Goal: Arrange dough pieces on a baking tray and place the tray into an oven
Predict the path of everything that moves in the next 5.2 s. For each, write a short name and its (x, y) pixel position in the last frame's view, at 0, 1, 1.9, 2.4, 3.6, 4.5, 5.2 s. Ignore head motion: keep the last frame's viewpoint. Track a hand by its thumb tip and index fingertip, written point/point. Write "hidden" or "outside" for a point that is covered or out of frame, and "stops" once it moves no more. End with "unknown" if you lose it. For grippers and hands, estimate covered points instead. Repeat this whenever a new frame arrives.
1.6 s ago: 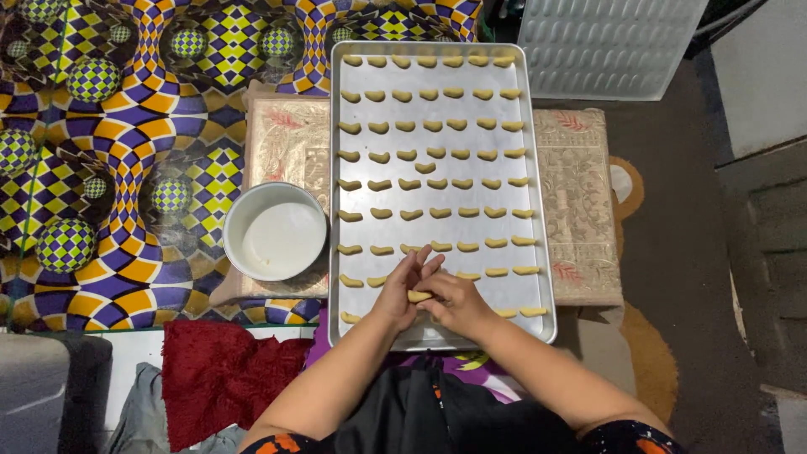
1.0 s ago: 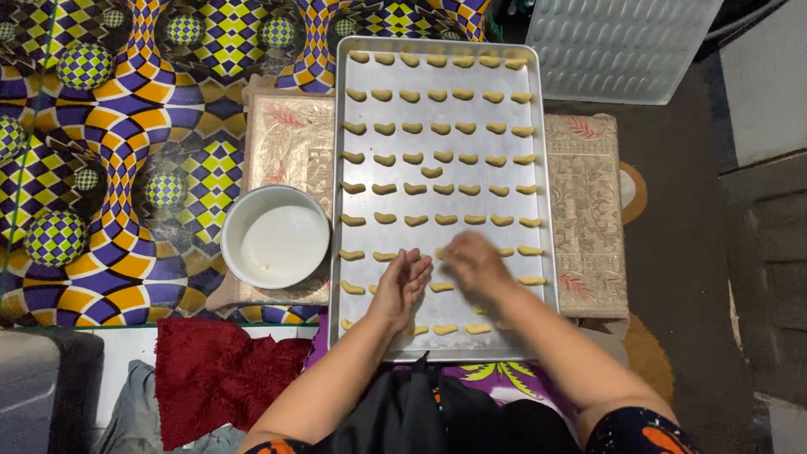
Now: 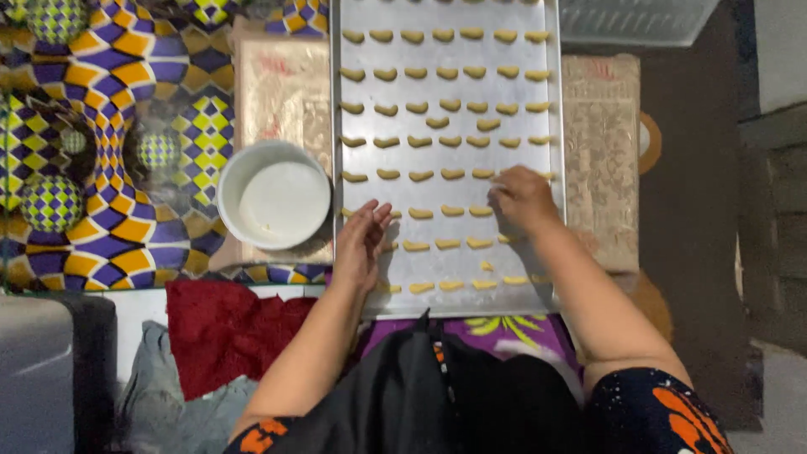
curved dough piece: (395, 214) (395, 214) (379, 273) hidden hidden (418, 279) hidden
small dough scrap: (487, 265) (418, 250) hidden hidden hidden hidden hidden
left hand: (370, 215)/(376, 205) (341, 242)/(350, 232) (362, 243)/(362, 226) (386, 248)/(442, 248) (359, 252)/(426, 243) (382, 255)/(456, 261) (382, 258)/(458, 260)
right hand: (496, 195)/(494, 186) (422, 243)/(421, 233) (382, 278)/(378, 263) (396, 304)/(396, 298) (388, 324)/(403, 258) (396, 296)/(427, 228) (409, 294)/(427, 234)

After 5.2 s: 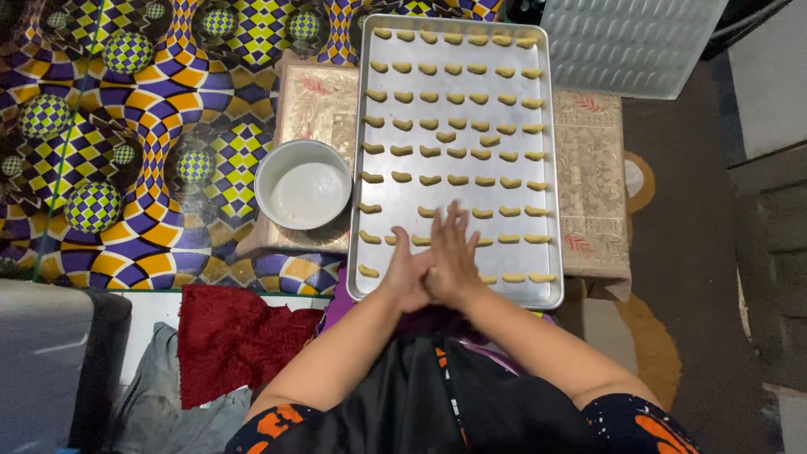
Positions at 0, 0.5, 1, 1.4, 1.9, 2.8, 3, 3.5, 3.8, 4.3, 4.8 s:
curved dough piece: hidden hidden hidden hidden hidden (418, 254) (423, 257) (418, 267) (412, 268) (407, 275) (403, 281)
left hand: (393, 224)/(460, 234) (402, 224)/(450, 237) (382, 279)/(424, 230) (390, 231)/(445, 224) (383, 237)/(439, 245) (367, 224)/(436, 227) (374, 227)/(437, 223) (394, 226)/(420, 223) (402, 227)/(417, 225) (406, 240)/(413, 244) (404, 241)/(414, 250)
right hand: (415, 268)/(433, 215) (419, 270)/(437, 208) (410, 298)/(434, 225) (401, 300)/(429, 226) (419, 244)/(458, 198) (436, 259)/(437, 230) (420, 275)/(425, 253) (416, 275)/(415, 257) (412, 275)/(410, 266) (400, 284)/(396, 277) (398, 289)/(395, 278)

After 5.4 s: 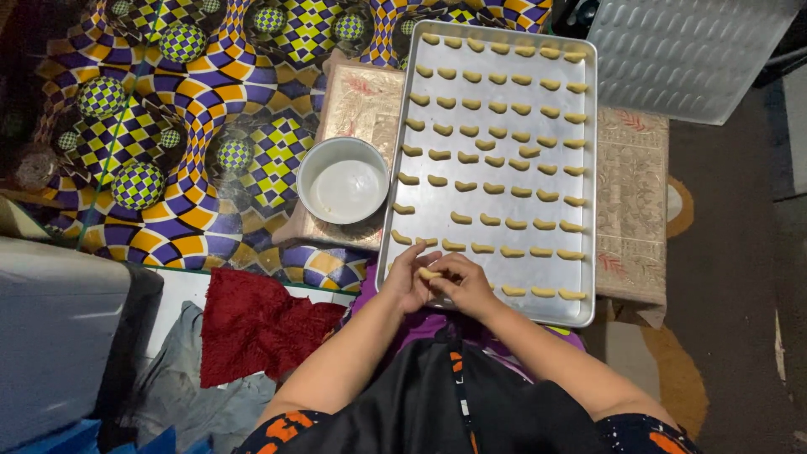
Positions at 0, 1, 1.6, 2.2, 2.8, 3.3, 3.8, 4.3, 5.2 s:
curved dough piece: (430, 274) (426, 287) (437, 259) (432, 210) (431, 208) (431, 210) (429, 210) (435, 212) (435, 212)
left hand: (423, 245)/(437, 256) (425, 253)/(449, 266) (412, 238)/(428, 253) (409, 251)/(420, 256) (414, 254)/(421, 256) (416, 257)/(421, 257) (417, 256)/(421, 256) (408, 250)/(413, 251) (392, 269)/(389, 257)
right hand: (427, 281)/(428, 271) (421, 293)/(423, 282) (436, 268)/(439, 262) (435, 218)/(438, 210) (432, 220)/(433, 208) (433, 221)/(433, 203) (434, 220)/(434, 208) (435, 223)/(440, 199) (544, 298)/(550, 285)

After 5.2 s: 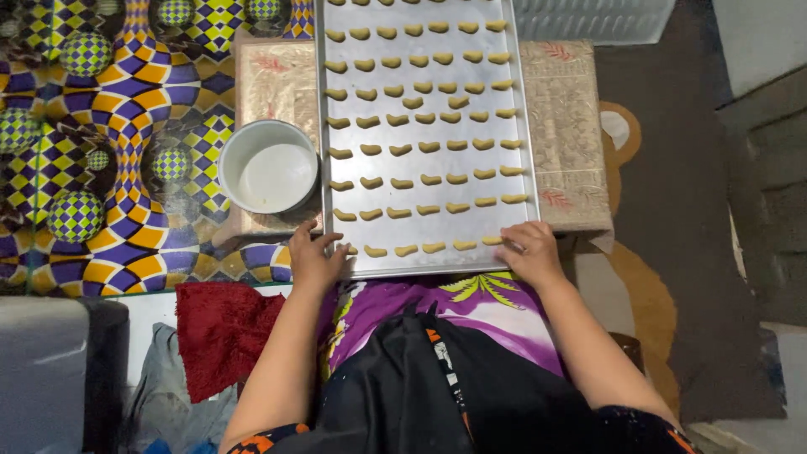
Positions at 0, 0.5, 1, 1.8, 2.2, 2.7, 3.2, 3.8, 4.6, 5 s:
metal baking tray with dough pieces: (425, 121) (425, 121) (425, 121) (425, 121) (426, 125) (427, 126) (427, 123) (436, 126) (441, 46) outside
left hand: (344, 249)/(338, 237) (344, 261)/(341, 240) (344, 255)/(345, 247) (362, 246)/(353, 225) (339, 215)/(320, 202) (334, 207)/(326, 199) (333, 203)/(330, 210) (347, 191)/(345, 192) (354, 82)/(345, 75) outside
right hand: (498, 246)/(501, 232) (499, 252)/(496, 234) (494, 251)/(494, 234) (519, 223)/(525, 208) (524, 191)/(536, 193) (526, 181)/(536, 193) (528, 175)/(535, 185) (535, 144)/(549, 157) (549, 83)/(545, 101) (566, 20)/(563, 44)

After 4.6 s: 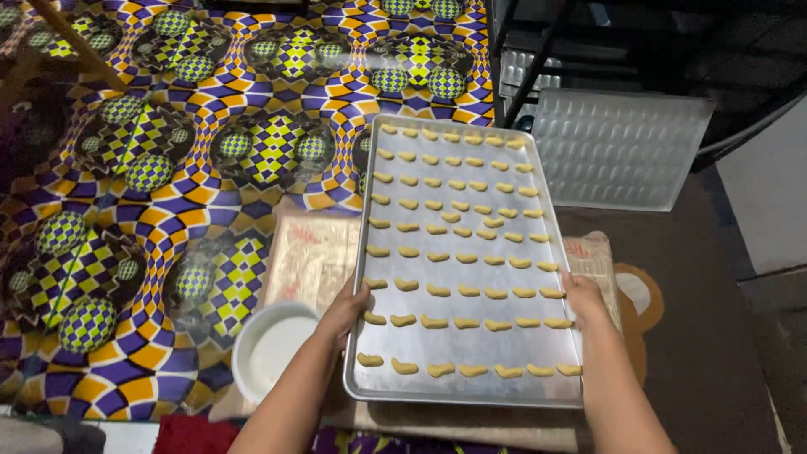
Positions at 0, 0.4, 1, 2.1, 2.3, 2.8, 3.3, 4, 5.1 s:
metal baking tray with dough pieces: (462, 240) (463, 171) (468, 72) (438, 45) (414, 39) outside outside outside outside
left hand: (375, 283)/(368, 264) (358, 214)/(356, 200) (284, 129)/(298, 116) (176, 152)/(205, 121) (147, 140)/(181, 110) outside/(60, 15) (1, 8)/(69, 2) outside outside
right hand: (566, 276)/(561, 289) (581, 222)/(579, 241) (636, 165)/(627, 190) (675, 168)/(666, 192) (651, 161)/(645, 186) (516, 151)/(513, 174) (526, 159)/(527, 179) (306, 29)/(309, 53) outside

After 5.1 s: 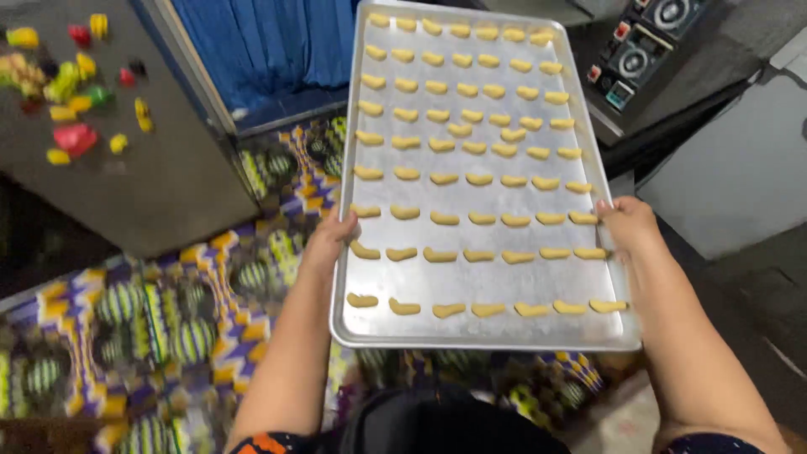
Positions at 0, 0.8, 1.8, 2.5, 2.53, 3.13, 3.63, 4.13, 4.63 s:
metal baking tray with dough pieces: (474, 159) (460, 33) outside outside outside stops
steel oven door with window: (555, 10) (555, 10) (555, 10) (555, 10) (555, 10) (555, 10) (555, 10) outside outside
left hand: (363, 212)/(361, 193) (372, 21)/(375, 27) outside outside outside outside (383, 26)/(400, 18) (405, 12)/(412, 8) outside
right hand: (599, 208)/(599, 219) (547, 81)/(555, 91) (452, 21)/(454, 14) outside outside outside (430, 80)/(442, 62) (440, 60)/(454, 52) outside

